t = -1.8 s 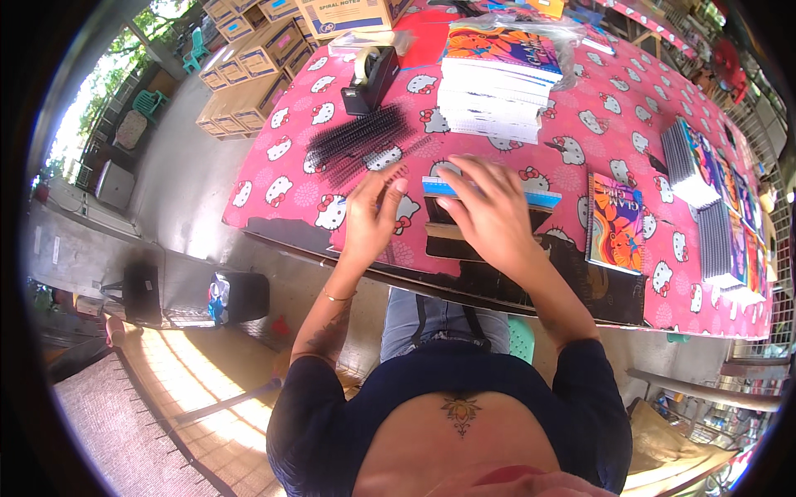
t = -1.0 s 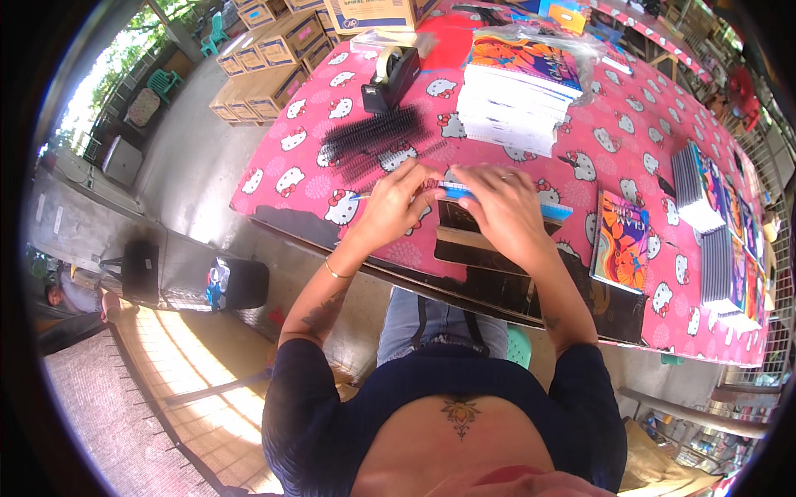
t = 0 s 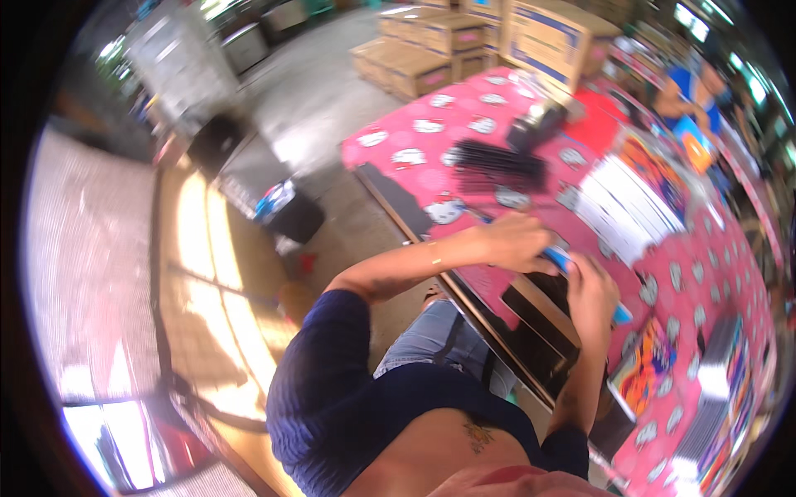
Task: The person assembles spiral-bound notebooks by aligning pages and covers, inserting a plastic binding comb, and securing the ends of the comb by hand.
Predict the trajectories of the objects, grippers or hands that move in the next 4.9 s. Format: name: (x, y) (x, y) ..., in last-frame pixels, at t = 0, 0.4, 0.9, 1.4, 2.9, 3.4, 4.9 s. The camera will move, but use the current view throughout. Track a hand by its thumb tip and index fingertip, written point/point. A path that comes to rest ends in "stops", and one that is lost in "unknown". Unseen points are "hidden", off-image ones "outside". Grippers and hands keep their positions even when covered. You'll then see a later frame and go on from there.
colorful Glam Girl notebook with blue back: (582, 281) (576, 276) (578, 275) (587, 279) (578, 287) (579, 284) (566, 279)
black spiral binding coil: (488, 219) (490, 218) (494, 217) (497, 215) (535, 247) (546, 247) (565, 269)
left hand: (545, 273)/(539, 250) (551, 249)/(553, 235) (549, 249)/(549, 238) (562, 263)/(568, 229) (555, 319)/(576, 278) (577, 286)/(578, 272) (558, 336)/(591, 294)
right hand: (570, 264)/(571, 256) (573, 258)/(573, 250) (572, 259)/(573, 251) (575, 259)/(577, 252) (595, 302)/(610, 279) (596, 305)/(599, 298) (584, 313)/(587, 301)

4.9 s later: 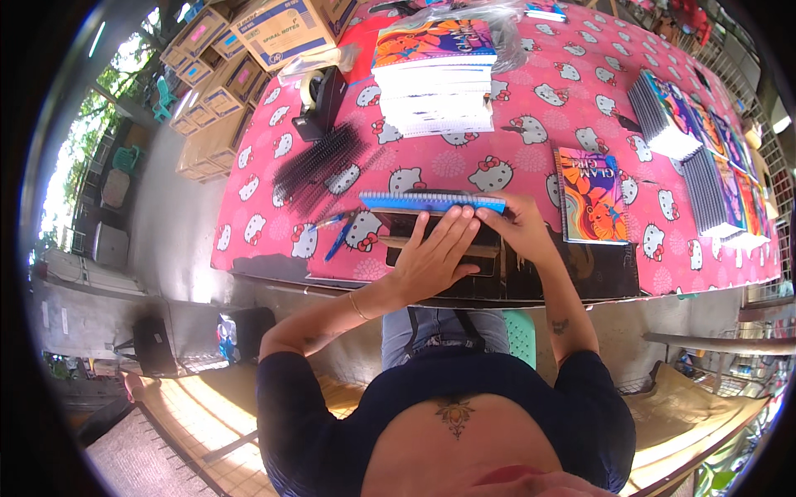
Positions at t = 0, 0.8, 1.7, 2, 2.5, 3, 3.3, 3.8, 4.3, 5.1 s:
colorful Glam Girl notebook with blue back: (433, 204) (430, 199) (449, 195) (603, 165) (591, 195) stops
colorful Glam Girl notebook with blue back: (434, 42) (434, 42) (434, 42) (434, 42) (440, 39) (460, 42) (492, 179) (495, 182) (445, 200) (478, 198)
black spiral binding coil: (425, 195) (428, 191) (447, 188) hidden hidden hidden hidden hidden hidden hidden
left hand: (477, 251)/(467, 194) (490, 226)/(483, 184) (471, 199)/(487, 179) (423, 142)/(426, 123) (442, 77)/(441, 58) (415, 48)/(414, 40) (454, 146)/(457, 130) (448, 166)/(448, 148) (399, 202)/(388, 178) (387, 184)/(387, 171)
right hand: (480, 213)/(475, 199) (492, 209)/(485, 190) (502, 207)/(497, 188) (604, 218)/(606, 193) (571, 248)/(586, 211) (547, 217)/(586, 169) (502, 210)/(514, 187) (499, 210)/(507, 197) (480, 220)/(498, 181) (420, 206)/(418, 186)

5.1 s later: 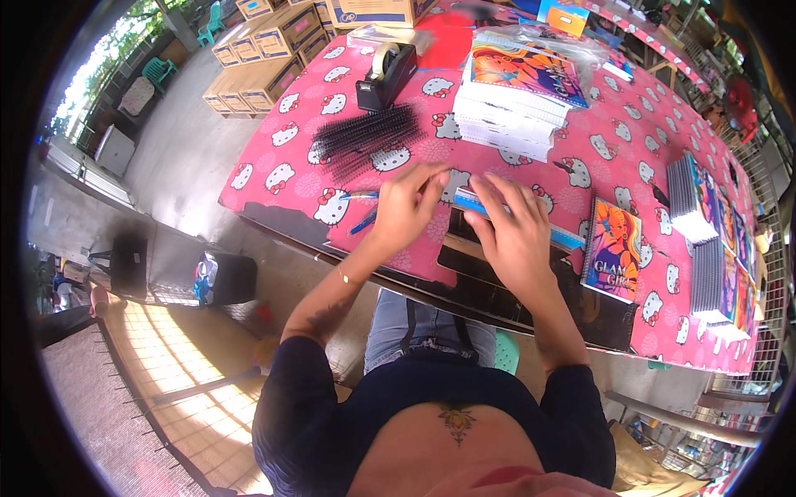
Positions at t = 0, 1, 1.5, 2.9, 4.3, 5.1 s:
colorful Glam Girl notebook with blue back: (517, 221) (516, 216) (504, 215) (496, 218) (477, 210) (483, 207)
black spiral binding coil: (410, 178) (411, 179) (442, 186) (487, 205) (482, 201) (489, 199)
left hand: (442, 181)/(446, 168) (476, 207)/(461, 162) (475, 240)/(465, 186) (502, 238)/(510, 185) (514, 279)/(532, 228) (508, 213)/(531, 198)
right hand: (475, 213)/(480, 194) (484, 203)/(484, 197) (510, 219)/(508, 203) (525, 234)/(534, 223) (522, 242)/(523, 224) (532, 251)/(555, 222)

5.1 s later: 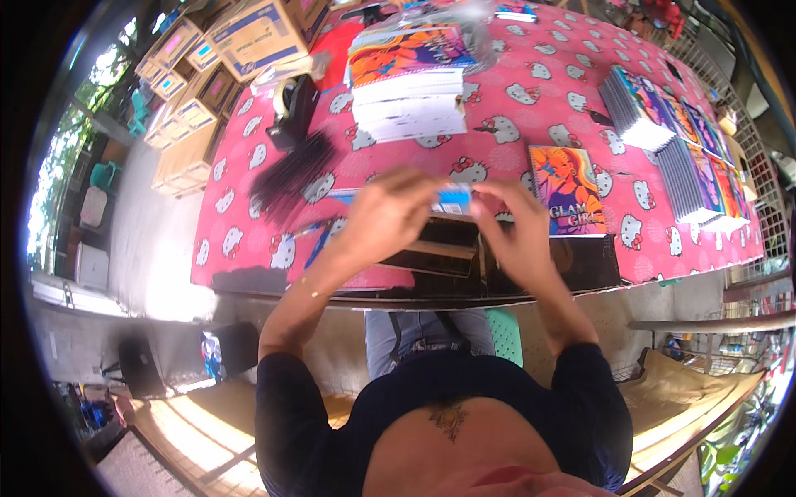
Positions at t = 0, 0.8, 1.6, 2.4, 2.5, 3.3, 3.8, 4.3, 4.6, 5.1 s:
colorful Glam Girl notebook with blue back: (404, 201) (564, 191) (571, 191) stops
colorful Glam Girl notebook with blue back: (410, 53) (415, 47) (468, 176) (429, 206) (450, 202) (436, 204) (439, 202) stops
left hand: (426, 198)/(442, 175) (410, 82)/(405, 55) (437, 149)/(461, 127) (365, 209)/(364, 194) (355, 187)/(354, 176) (362, 211)/(358, 198) (371, 206)/(366, 192) (381, 192)/(375, 183) (381, 196)/(371, 185) (401, 205)/(369, 168)
right hand: (466, 226)/(478, 188) (590, 198)/(601, 185) (492, 212)/(496, 190) (465, 221)/(479, 194) (478, 214)/(487, 196) (388, 198)/(388, 190) (390, 204)/(389, 193) (411, 193)/(409, 187) stops

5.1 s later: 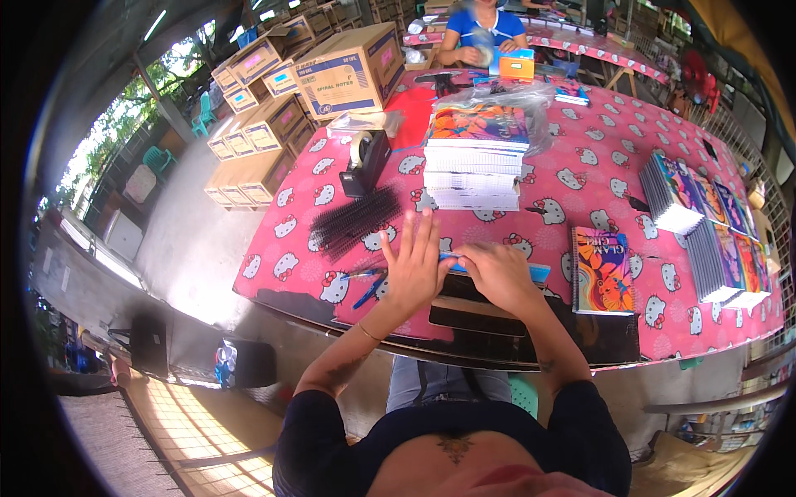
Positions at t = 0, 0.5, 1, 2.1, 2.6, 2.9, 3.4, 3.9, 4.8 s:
colorful Glam Girl notebook with blue back: (485, 266) (483, 269) (488, 269) (476, 274) (478, 271) (488, 271) (483, 273) (473, 276) (473, 278)
black spiral binding coil: (386, 258) (382, 254) (387, 259) (407, 263) (411, 261) (415, 260) (418, 264) (417, 261) (423, 266)
left hand: (451, 270)/(429, 232) (438, 259)/(434, 252) (442, 256)/(435, 256) (467, 296)/(439, 249) (458, 278)/(444, 241) (457, 275)/(448, 242) (474, 295)/(457, 249) (476, 309)/(464, 263) (487, 308)/(471, 261)
right hand: (461, 263)/(460, 257) (459, 264)/(459, 259) (463, 262)/(462, 256) (484, 270)/(478, 258) (488, 273)/(484, 260) (472, 269)/(473, 262) (497, 280)/(495, 265) (487, 277)/(484, 266) (497, 284)/(498, 273)

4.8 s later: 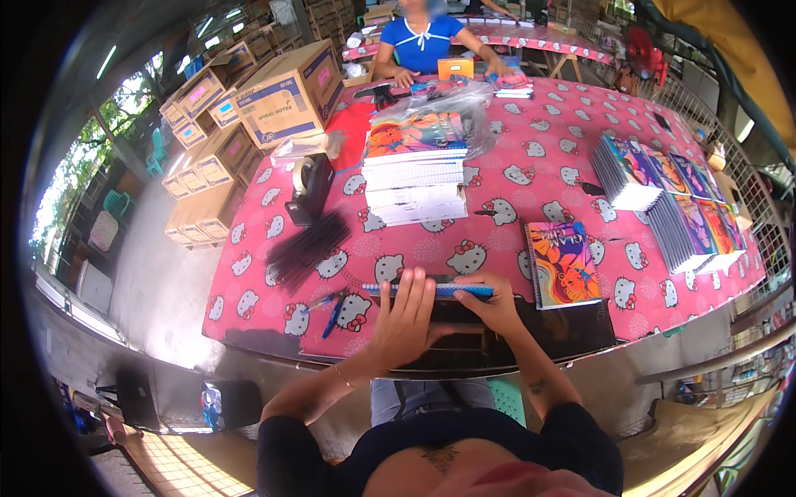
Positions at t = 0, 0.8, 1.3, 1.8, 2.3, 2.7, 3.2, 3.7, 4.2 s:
colorful Glam Girl notebook with blue back: (432, 291) (428, 288) (429, 288) (430, 289) (432, 290) (422, 291) (413, 296) (415, 293) (429, 289)
left hand: (450, 319)/(427, 274) (433, 290)/(431, 278) (436, 295)/(429, 285) (440, 293)/(434, 281) (433, 291)/(418, 254) (327, 306)/(314, 293) (405, 290)/(399, 265) (428, 289)/(420, 284) (451, 311)/(436, 269)
right hand: (457, 293)/(456, 282) (454, 294)/(454, 285) (454, 296)/(454, 287) (456, 295)/(459, 279) (457, 296)/(458, 279) (434, 292)/(432, 279) (439, 291)/(435, 282) (438, 296)/(435, 282) (459, 292)/(460, 281)

